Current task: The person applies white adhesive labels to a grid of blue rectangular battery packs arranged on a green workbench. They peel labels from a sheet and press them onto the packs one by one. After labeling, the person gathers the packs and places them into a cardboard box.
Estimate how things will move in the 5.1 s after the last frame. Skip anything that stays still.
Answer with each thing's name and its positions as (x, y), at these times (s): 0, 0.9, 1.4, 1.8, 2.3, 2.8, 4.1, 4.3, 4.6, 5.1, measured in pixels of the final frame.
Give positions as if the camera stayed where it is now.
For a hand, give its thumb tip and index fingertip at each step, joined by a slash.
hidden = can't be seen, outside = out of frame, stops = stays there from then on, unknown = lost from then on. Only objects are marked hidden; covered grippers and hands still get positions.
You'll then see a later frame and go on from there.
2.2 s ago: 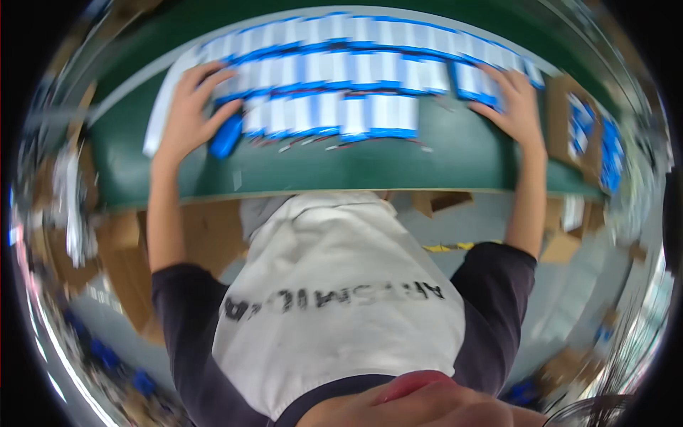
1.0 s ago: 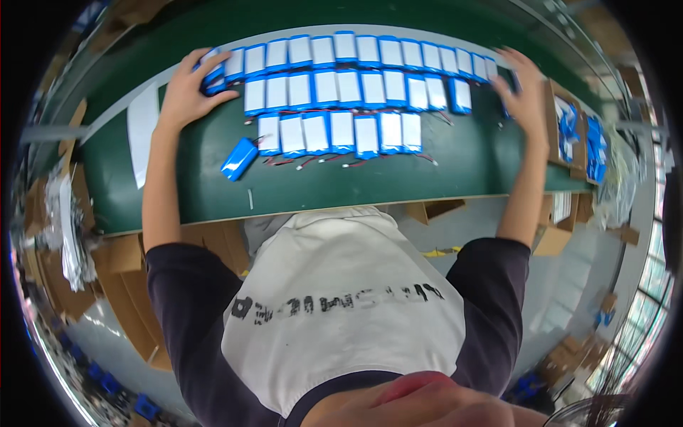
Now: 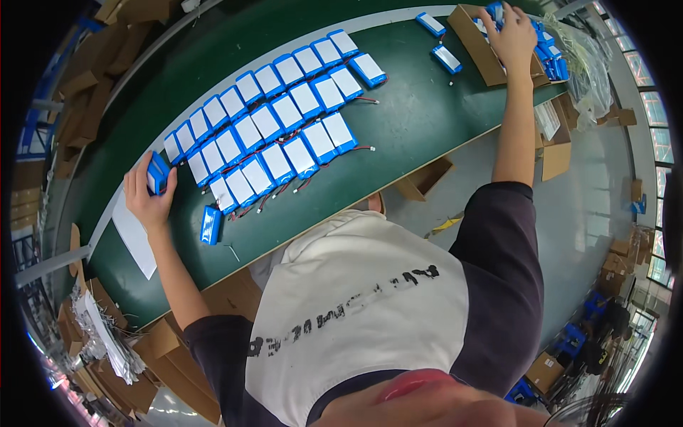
blue battery pack: (210, 225) (212, 226) (197, 210) (210, 206) (228, 201) (223, 223) hidden hidden hidden hidden
blue battery pack: (446, 59) (446, 59) (433, 68) (369, 89) (376, 142) hidden hidden hidden hidden hidden
bunch of blue battery packs: (496, 15) (508, 27) hidden hidden hidden hidden hidden hidden hidden hidden
bunch of blue battery packs: (330, 137) (330, 137) (330, 137) (330, 137) (349, 133) (358, 138) (492, 54) (536, 41) hidden hidden
blue battery pack: (223, 194) (223, 194) (223, 194) (223, 194) (242, 189) (245, 218) hidden hidden hidden hidden
bunch of blue battery packs: (268, 169) (268, 169) (268, 169) (268, 169) (268, 169) (268, 169) (268, 169) (268, 169) (268, 169) (282, 172)
blue battery pack: (367, 69) (367, 69) (367, 69) (367, 69) (367, 69) (367, 69) (367, 69) (367, 69) (367, 69) (340, 163)
left hand: (168, 169)/(150, 155) (226, 252)/(207, 223) (203, 205)/(189, 183) (209, 202)/(201, 174) (256, 212)/(237, 173) (259, 229)/(242, 195) (496, 71)/(497, 40) (389, 42)/(388, 3) (261, 194)/(245, 160) (307, 189)/(286, 152)
right hand: (474, 10)/outside (497, 20)/(509, 16) (426, 65)/(422, 51) (363, 97)/(348, 69) (364, 161)/(348, 117) (365, 156)/(350, 116) (517, 52)/(491, 28) (560, 43)/(543, 25) (430, 55)/(435, 29) (314, 184)/(296, 138)

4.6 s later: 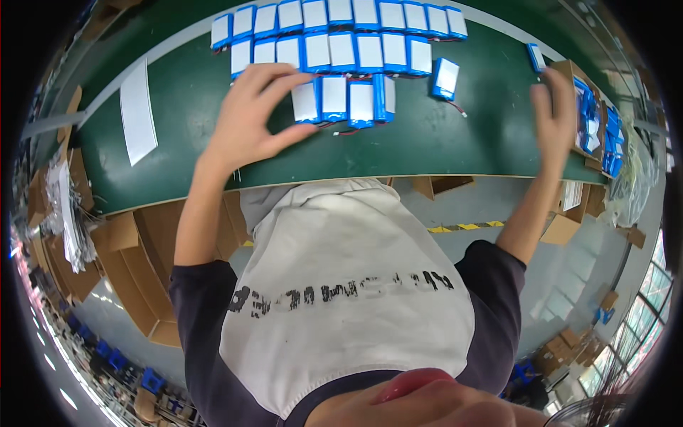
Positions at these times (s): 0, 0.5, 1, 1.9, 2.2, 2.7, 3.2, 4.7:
bunch of blue battery packs: (345, 100) (350, 109) (334, 117) (442, 101) (524, 111) (588, 108) hidden hidden
blue battery pack: (445, 79) (383, 127) hidden hidden hidden hidden hidden hidden
bunch of blue battery packs: (253, 54) (253, 54) (246, 62) (427, 89) (508, 93) hidden hidden hidden
bunch of blue battery packs: (243, 23) (243, 23) (243, 23) (243, 23) (243, 23) (243, 23) (259, 22) (554, 95)
left hand: (304, 119)/(306, 75) (351, 137)/(351, 90) (273, 79)/(264, 37) (438, 129)/(465, 75) (489, 133)/(525, 98) (273, 64)/(273, 33) (274, 39)/(275, 0) (450, 96)/(494, 50)
right hand: (531, 88)/(548, 70) (362, 137)/(371, 82) (338, 145)/(334, 97) (467, 87)/(427, 59) (562, 138)/(539, 89) (586, 108)/(603, 104) (502, 102)/(513, 86) (593, 125)/(582, 88)

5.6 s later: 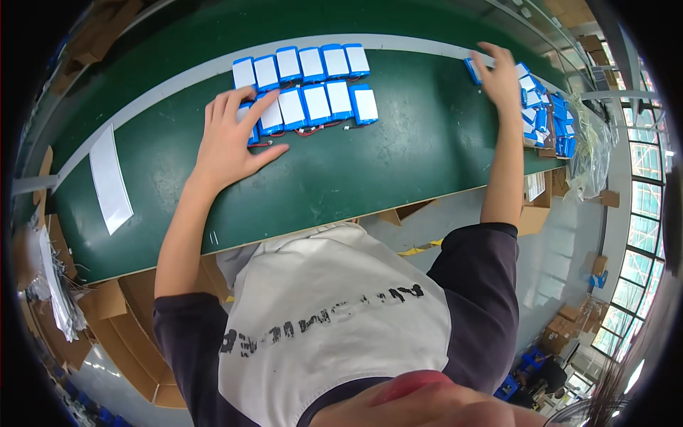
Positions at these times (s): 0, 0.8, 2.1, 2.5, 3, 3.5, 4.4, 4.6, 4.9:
bunch of blue battery packs: (292, 109) (310, 108) (493, 126) (545, 109) hidden hidden hidden hidden hidden
blue battery pack: (364, 105) (365, 107) hidden (312, 110) (312, 110) (312, 110) hidden hidden hidden
bunch of blue battery packs: (266, 72) (266, 72) (266, 72) (266, 72) (275, 69) (268, 69) (317, 69) (429, 27) (553, 97)
bunch of blue battery packs: (335, 61) (335, 61) (335, 61) (335, 61) (335, 61) (329, 65) (402, 73) (469, 110) (530, 125)
left hand: (277, 142)/(275, 96) (298, 137)/(293, 90) (390, 163)/(422, 98) (238, 65)/(237, 42) (284, 90)/(284, 45) (287, 86)/(280, 45) (301, 57)/(311, 56) outside/(407, 18) (533, 111)/(540, 94)
right hand: (477, 55)/(486, 47) (345, 129)/(348, 86) (532, 140)/(515, 105) (545, 102)/(565, 102) (363, 85)/(377, 41) (323, 82)/(326, 45) (435, 67)/(408, 41) (495, 110)/(477, 84) (514, 112)/(535, 111)

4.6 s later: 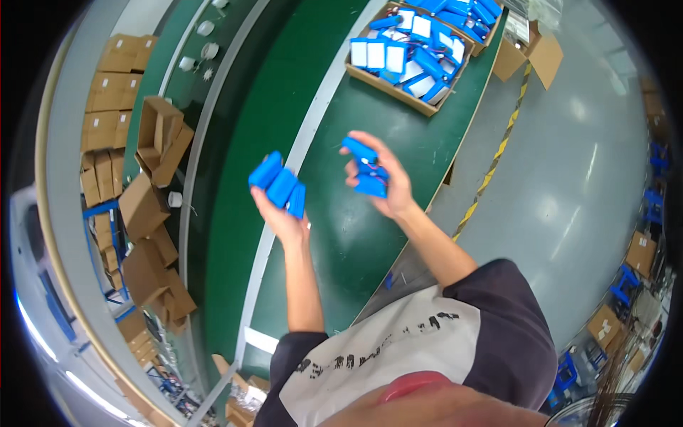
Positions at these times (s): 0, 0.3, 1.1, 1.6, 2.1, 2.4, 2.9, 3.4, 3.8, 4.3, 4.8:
small cardboard box of battery packs: (410, 59) (410, 59) (410, 59) (399, 80) (402, 79) (404, 78) (444, 146) (543, 151) (502, 124) (494, 112) (494, 112)
bunch of blue battery packs: (280, 185) (404, 31) hidden hidden hidden hidden hidden hidden hidden hidden hidden
bunch of blue battery packs: (367, 169) (426, 73) hidden hidden hidden hidden hidden hidden hidden hidden hidden
left hand: (250, 188)/(270, 161) (414, 56)/(399, 28) (372, 84)/(348, 68) (328, 65)/(346, 78) (360, 58)/(360, 54) (359, 60)/(356, 59) (380, 137)/(378, 136) (502, 137)/(499, 136) (474, 117)/(473, 117) (459, 116)/(460, 110) (465, 157)/(467, 155)
right hand: (378, 148)/(351, 131) (402, 90)/(415, 57) (424, 90)/(427, 64) (454, 53)/(453, 40) (441, 103)/(441, 109) (445, 92)/(443, 108) (476, 173)/(477, 181) (549, 176)/(546, 183) (509, 146)/(508, 152) (496, 154)/(493, 159) (546, 127)/(548, 138)

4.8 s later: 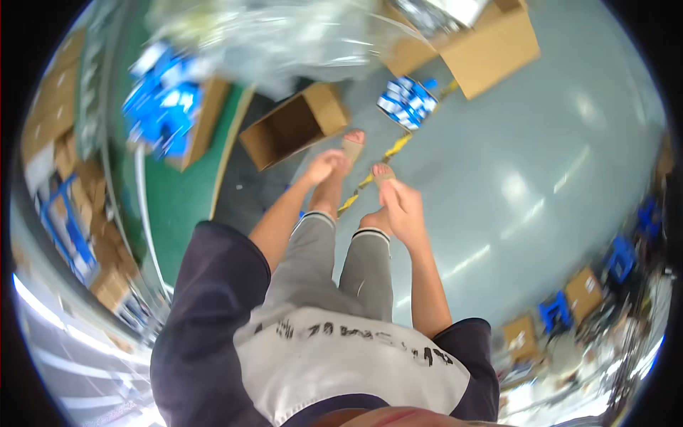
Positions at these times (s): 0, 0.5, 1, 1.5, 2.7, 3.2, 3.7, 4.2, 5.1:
long open empty carton: hidden hidden hidden hidden (296, 271) (307, 262) (280, 278) (274, 286) (274, 286)
left hand: (333, 158)/(339, 153) (313, 278)/(312, 271) (394, 277)/(398, 274) (277, 290)/(285, 285) (307, 308)/(308, 306) (303, 298)/(306, 298) (271, 301)/(269, 304) (244, 266)/(241, 266) (249, 264)/(243, 265)
right hand: (385, 190)/(384, 203) outside outside (235, 314)/(234, 309) (291, 293)/(293, 289) (254, 259)/(252, 260) (274, 245)/(265, 239) (268, 260)/(265, 262) (244, 262)/(241, 255)

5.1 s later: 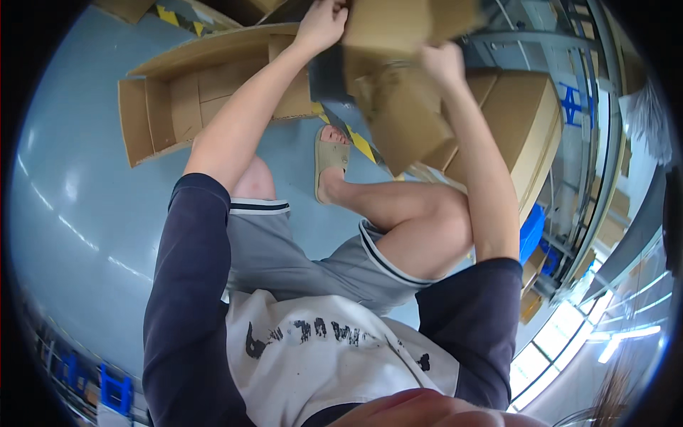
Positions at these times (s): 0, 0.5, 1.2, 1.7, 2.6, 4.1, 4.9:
torn printed cardboard box: (406, 53) (467, 73) (443, 4) (424, 24) (422, 11) (362, 68) (331, 30)
flat tabbed cardboard sheet: hidden (361, 32) (353, 91) (354, 82) stops
torn printed cardboard flap: (411, 123) (453, 132) hidden hidden hidden (360, 140) (359, 147)
left hand: (348, 22)/outside (351, 72)/(354, 54) (332, 127)/(329, 116) (324, 126)/(320, 108) (325, 118)/(324, 97) (343, 54)/(333, 47) (357, 26)/(344, 19)
right hand: (417, 48)/(428, 51) (499, 58)/(502, 61) (411, 3)/(423, 1) outside (419, 52)/(422, 48) (376, 151)/(383, 135) (383, 169)/(382, 163)

